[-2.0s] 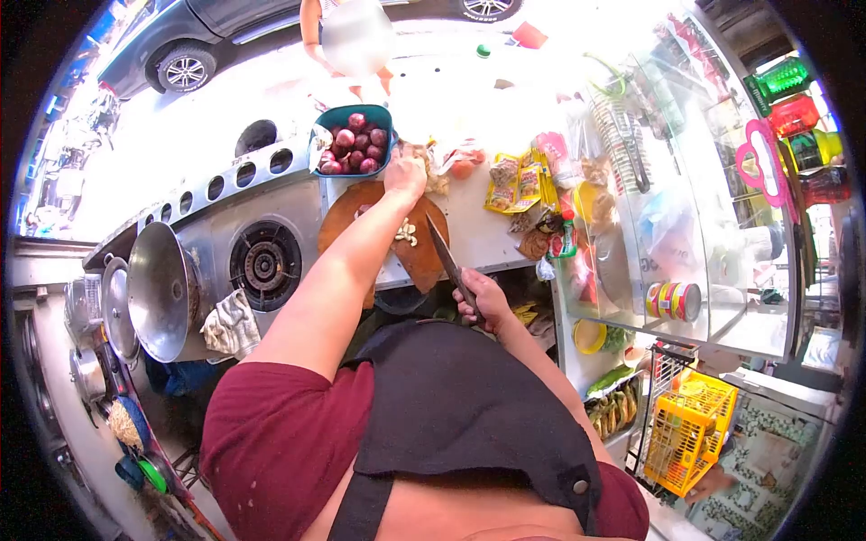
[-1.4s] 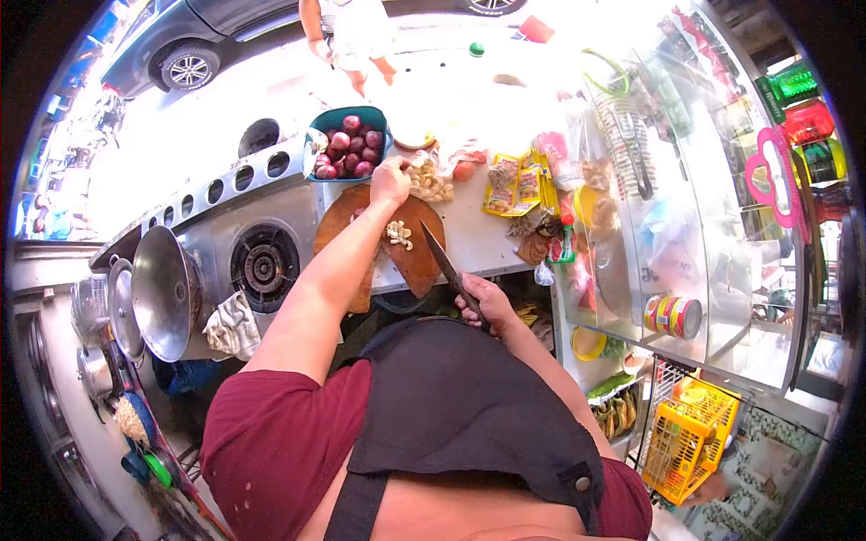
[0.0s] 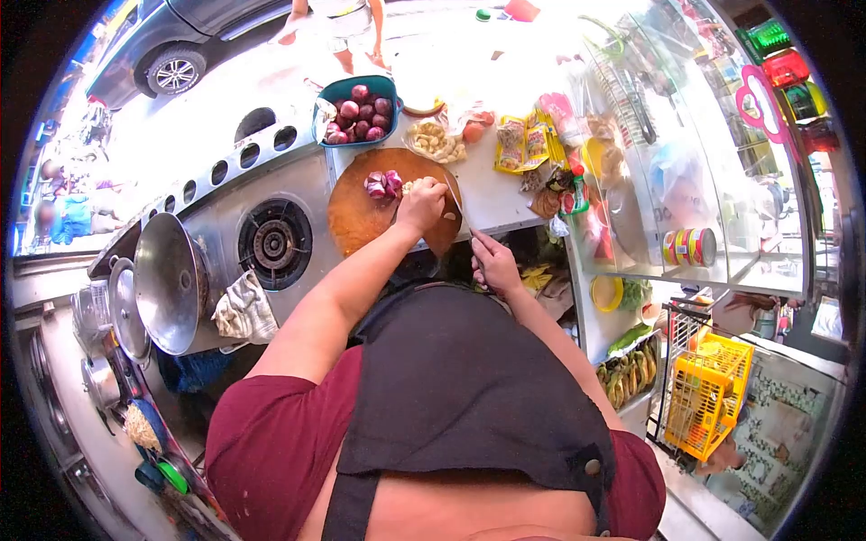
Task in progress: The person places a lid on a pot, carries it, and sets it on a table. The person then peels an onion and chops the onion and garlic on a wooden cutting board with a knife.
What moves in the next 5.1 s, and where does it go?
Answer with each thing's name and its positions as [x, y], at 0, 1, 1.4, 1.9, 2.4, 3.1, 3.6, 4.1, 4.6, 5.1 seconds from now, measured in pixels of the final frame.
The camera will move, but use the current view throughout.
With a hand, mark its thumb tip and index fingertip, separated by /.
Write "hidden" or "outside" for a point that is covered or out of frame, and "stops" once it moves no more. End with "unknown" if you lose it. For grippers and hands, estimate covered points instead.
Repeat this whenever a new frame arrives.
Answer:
kitchen knife: [463, 216] [478, 203] [435, 211] [467, 220] [436, 205] [450, 212] [459, 205] [450, 207] [465, 207] [452, 205]
left hand: [443, 195]/[445, 189] [425, 223]/[426, 217] [419, 222]/[418, 215] [442, 198]/[443, 193] [422, 194]/[420, 187] [423, 220]/[425, 210] [417, 222]/[419, 218] [428, 223]/[429, 220] [442, 205]/[442, 201] [433, 222]/[429, 212]
right hand: [474, 242]/[469, 232] [467, 244]/[481, 217] [434, 243]/[446, 216] [476, 227]/[469, 214] [456, 220]/[442, 211] [454, 245]/[458, 218] [456, 241]/[463, 214] [457, 231]/[454, 220] [479, 218]/[469, 210] [456, 244]/[460, 217]

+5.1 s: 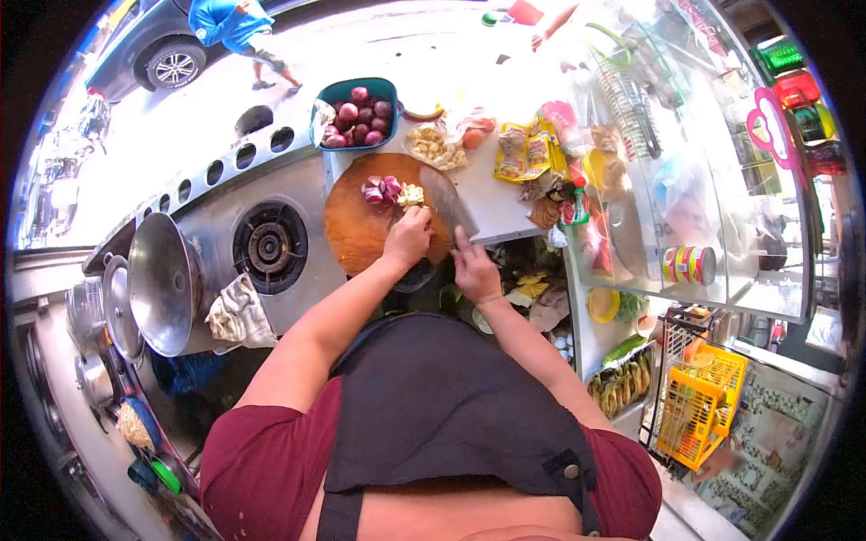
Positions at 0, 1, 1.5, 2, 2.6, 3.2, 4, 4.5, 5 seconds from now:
kitchen knife: [451, 214] [491, 224] [493, 223] [486, 226] [462, 218] [451, 219] [447, 216] [474, 218] [454, 220]
left hand: [430, 230]/[427, 220] [438, 146]/[437, 140] [430, 144]/[433, 142] [446, 201]/[447, 199] [426, 226]/[431, 214] [419, 233]/[426, 226] [419, 230]/[420, 228] [446, 215]/[450, 210] [430, 230]/[429, 224]
right hand: [454, 254]/[459, 226] [510, 236]/[496, 226] [515, 236]/[500, 229] [498, 237]/[488, 226] [466, 248]/[466, 232] [453, 258]/[461, 233] [441, 253]/[454, 229] [484, 231]/[478, 217] [454, 257]/[458, 231]

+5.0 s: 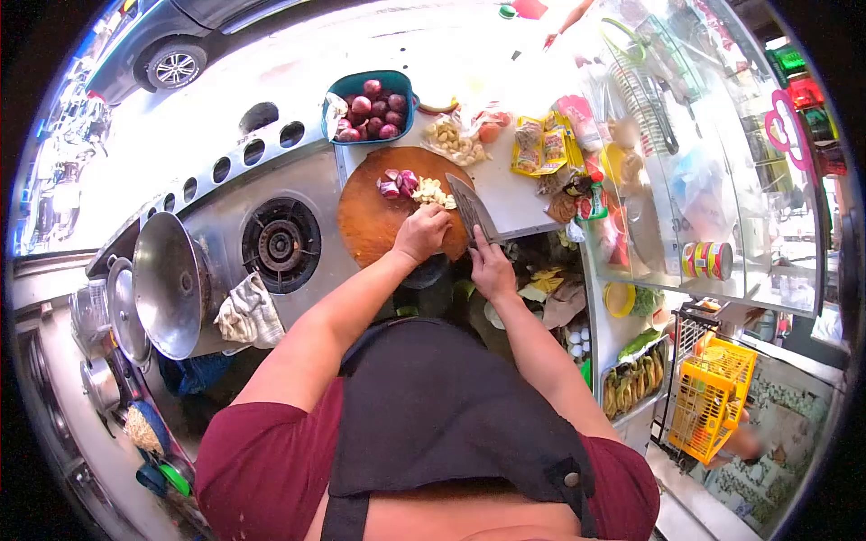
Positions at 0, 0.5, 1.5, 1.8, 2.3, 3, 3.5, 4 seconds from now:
kitchen knife: [472, 215] [457, 200] [442, 185] [437, 175] [434, 178] [430, 174] [433, 175] [455, 188]
left hand: [449, 225]/[448, 219] [434, 208]/[427, 202] [436, 208]/[422, 186] [438, 206]/[425, 186] [431, 205]/[426, 189] [429, 196]/[428, 187] [428, 186]/[429, 180] [409, 216]/[404, 207]
right hand: [473, 253]/[477, 226] [461, 223]/[457, 211] [456, 218]/[469, 213] [451, 193]/[466, 189] [448, 212]/[463, 205] [443, 198]/[459, 190] [444, 202]/[461, 200] [472, 219]/[487, 206]

